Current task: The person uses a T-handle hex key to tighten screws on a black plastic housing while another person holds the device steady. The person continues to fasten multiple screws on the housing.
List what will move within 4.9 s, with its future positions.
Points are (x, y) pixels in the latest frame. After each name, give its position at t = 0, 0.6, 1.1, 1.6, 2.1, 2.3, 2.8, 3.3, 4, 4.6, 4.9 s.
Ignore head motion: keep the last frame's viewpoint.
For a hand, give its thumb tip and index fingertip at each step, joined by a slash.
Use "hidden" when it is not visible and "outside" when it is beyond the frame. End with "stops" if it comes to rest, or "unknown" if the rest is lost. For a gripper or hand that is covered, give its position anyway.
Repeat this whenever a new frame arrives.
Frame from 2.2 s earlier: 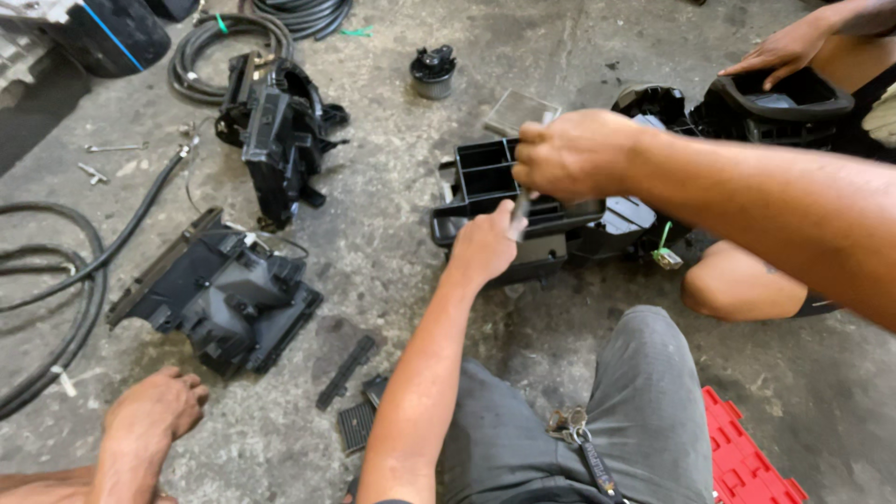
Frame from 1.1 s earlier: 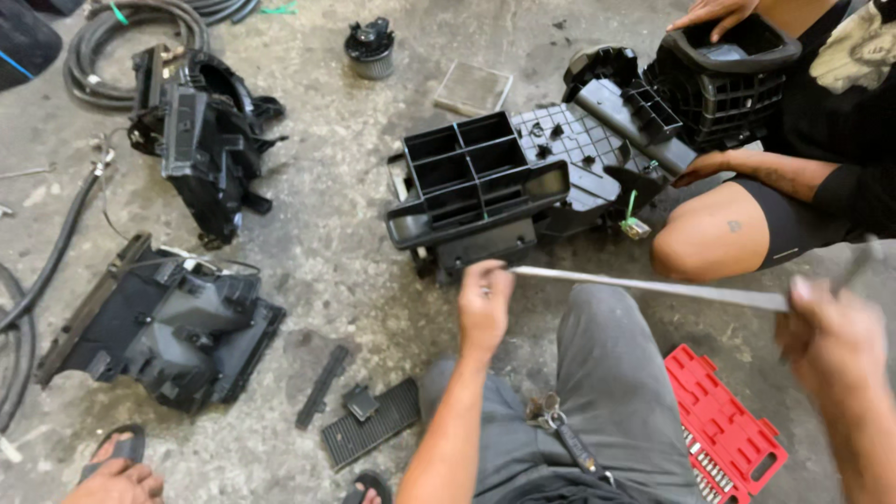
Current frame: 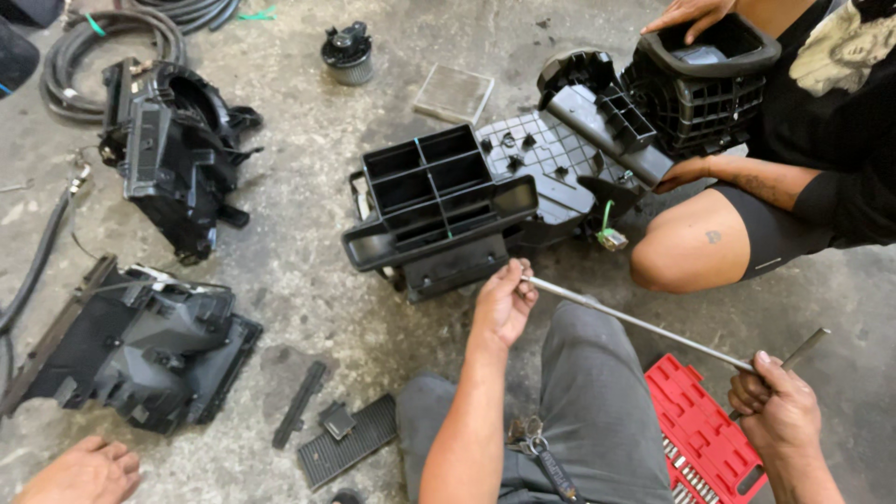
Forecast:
long metal T-handle hex key: (651, 328) (649, 332) (659, 337) (589, 326) (570, 332) (568, 327) (555, 304) (509, 258) (509, 208) (521, 229) (533, 227)
left hand: (513, 261)/(523, 265) (513, 264)/(525, 270) (526, 282)/(533, 285) (506, 276)/(509, 276) (506, 277)/(512, 275) (507, 276)/(512, 274) (505, 275)/(510, 273) (507, 276)/(509, 272) (519, 233)/(507, 226) (527, 250)/(521, 241) (533, 250)/(528, 239)
right hand: (763, 354)/(768, 380) (756, 365)/(761, 391) (771, 365)/(754, 366) (622, 363)/(621, 341) (594, 377)/(591, 347) (594, 370)/(591, 341) (571, 332)/(560, 308) (531, 249)/(527, 236) (527, 218)/(477, 184) (531, 223)/(545, 208) (532, 223)/(511, 196)

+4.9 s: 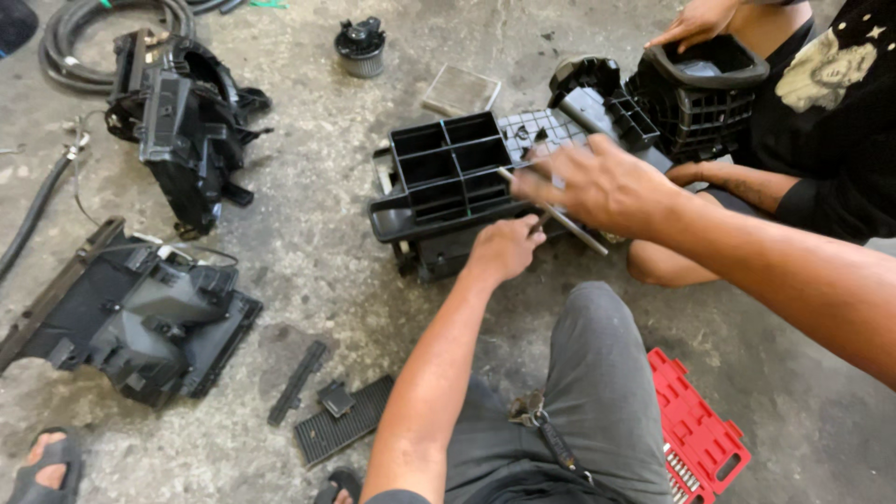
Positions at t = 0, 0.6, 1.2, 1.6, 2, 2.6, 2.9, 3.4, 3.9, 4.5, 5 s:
long metal T-handle hex key: (549, 211) (548, 227) (545, 223) (544, 202) (542, 214) (557, 213) (549, 214) (550, 217) (562, 221) (562, 225) (531, 227)
left hand: (544, 237)/(538, 227) (545, 230)/(540, 223) (546, 238)/(541, 229) (545, 231)/(534, 220) (550, 230)/(542, 224) (555, 231)/(549, 222) (546, 229)/(539, 218) (543, 233)/(539, 226) (552, 234)/(546, 223) (550, 242)/(543, 235) (502, 251)/(500, 249)
right hand: (554, 202)/(536, 177) (554, 204)/(580, 208) (559, 226)/(566, 219) (555, 222)/(562, 213) (557, 222)/(567, 212) (569, 220)/(560, 201) (549, 223)/(543, 204) (549, 224)/(568, 208) (560, 216)/(592, 225) (577, 227)/(554, 199) (554, 222)/(568, 201)

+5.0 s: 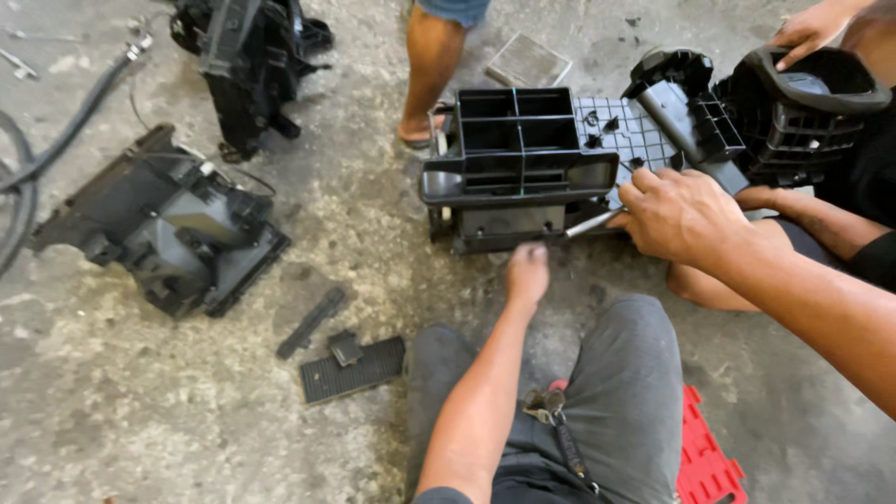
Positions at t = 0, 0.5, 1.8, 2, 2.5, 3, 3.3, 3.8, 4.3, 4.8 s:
long metal T-handle hex key: (588, 225) (585, 243) (698, 349) (694, 359) (683, 362) (654, 344) (664, 332) (676, 300) (678, 273) (691, 222)
left hand: (543, 244)/(540, 241) (540, 242)/(546, 250) (618, 240)/(617, 246) (619, 252)/(615, 262) (606, 269)/(607, 275) (611, 259)/(620, 260) (605, 259)/(615, 257) (607, 252)/(616, 255) (611, 247)/(624, 247) (616, 247)/(622, 246)
right hand: (615, 225)/(636, 206) (620, 238)/(614, 228) (766, 410)/(738, 404) (766, 418)/(739, 412) (754, 414)/(730, 414) (688, 395)/(693, 388) (706, 370)/(709, 363) (723, 317)/(730, 305) (734, 261)/(727, 256) (734, 176)/(756, 186)

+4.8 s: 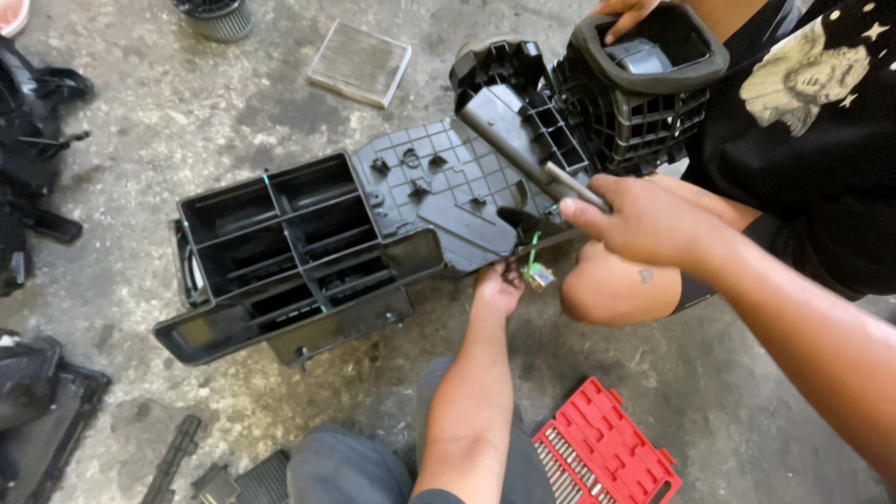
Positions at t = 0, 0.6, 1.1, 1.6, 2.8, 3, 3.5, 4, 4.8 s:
long metal T-handle hex key: (560, 232) (581, 244) (575, 219) (546, 192) (577, 204) (585, 208) (593, 212) (575, 208) (571, 212)
left hand: (505, 252)/(510, 251) (506, 253)/(510, 252) (575, 216)/(562, 209) (557, 210)/(541, 198) (574, 218)/(554, 208) (578, 225)/(563, 207) (579, 225)/(563, 205) (565, 228)/(553, 208) (556, 229)/(544, 214)
right hand: (569, 211)/(600, 211) (642, 234)/(606, 179) (572, 197)/(613, 243) (576, 205)/(579, 183) (581, 232)/(590, 186) (595, 214)/(622, 212) (600, 226)/(604, 159) (584, 236)/(586, 199) (603, 238)/(567, 192)

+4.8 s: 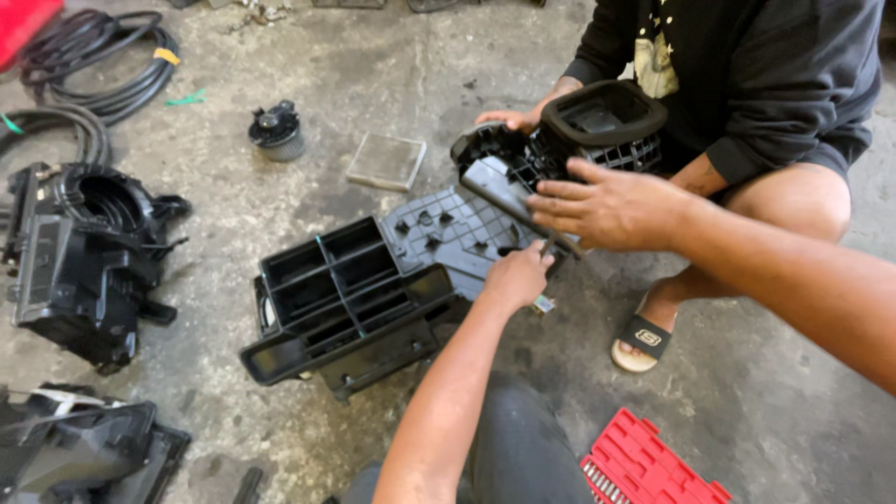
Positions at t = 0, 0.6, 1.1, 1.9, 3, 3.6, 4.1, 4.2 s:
long metal T-handle hex key: (550, 238) (553, 244) (555, 242) (549, 237) (557, 256) (568, 298) (602, 347) (571, 357)
left hand: (549, 259)/(539, 250) (549, 268)/(541, 258) (547, 266)/(541, 260) (540, 271)/(536, 262) (514, 298)/(524, 295) (522, 288)/(525, 289) (459, 379)/(466, 362) (416, 393)/(419, 378)
right hand: (566, 247)/(529, 215) (535, 235)/(566, 232) (548, 228)/(577, 243) (573, 242)/(528, 219) (572, 257)/(558, 224) (604, 300)/(585, 286) (694, 356)/(682, 357) (679, 359)/(666, 364)

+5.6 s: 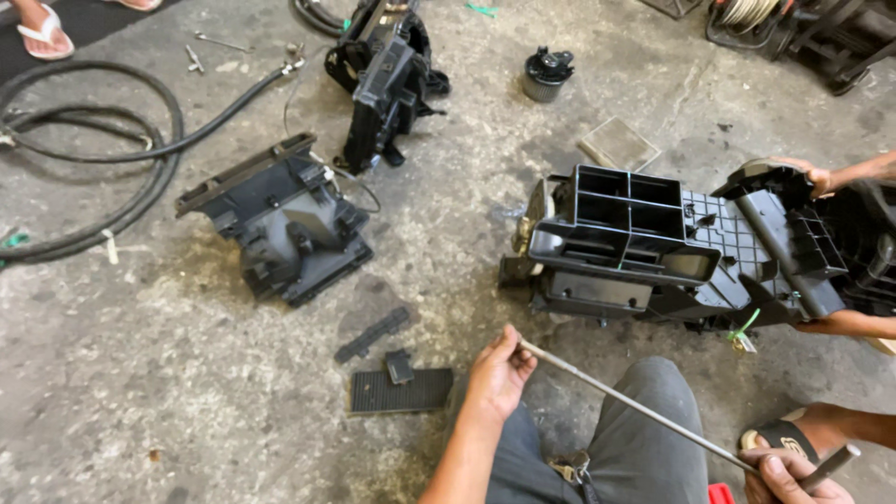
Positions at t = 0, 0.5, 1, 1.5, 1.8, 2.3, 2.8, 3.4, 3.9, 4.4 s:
long metal T-handle hex key: (647, 412) (623, 411) (547, 379) (534, 373) (536, 367) (533, 361) (545, 347) (563, 293) (583, 284) (566, 258)
left hand: (508, 330)/(514, 340) (518, 318)/(526, 324) (521, 287)/(528, 290) (518, 289)/(527, 291) (522, 287)/(530, 285) (517, 285)/(523, 285) (520, 285)/(525, 288) (522, 284)/(527, 286) stops
right hand: (770, 464)/(754, 460) (704, 483)/(702, 468) (573, 451)/(552, 413) (544, 423)/(536, 391) (549, 410)/(539, 380) (546, 399)/(543, 387) (557, 364)/(562, 358) (592, 272)/(588, 269) (616, 283)/(595, 271) (572, 261)/(586, 256)

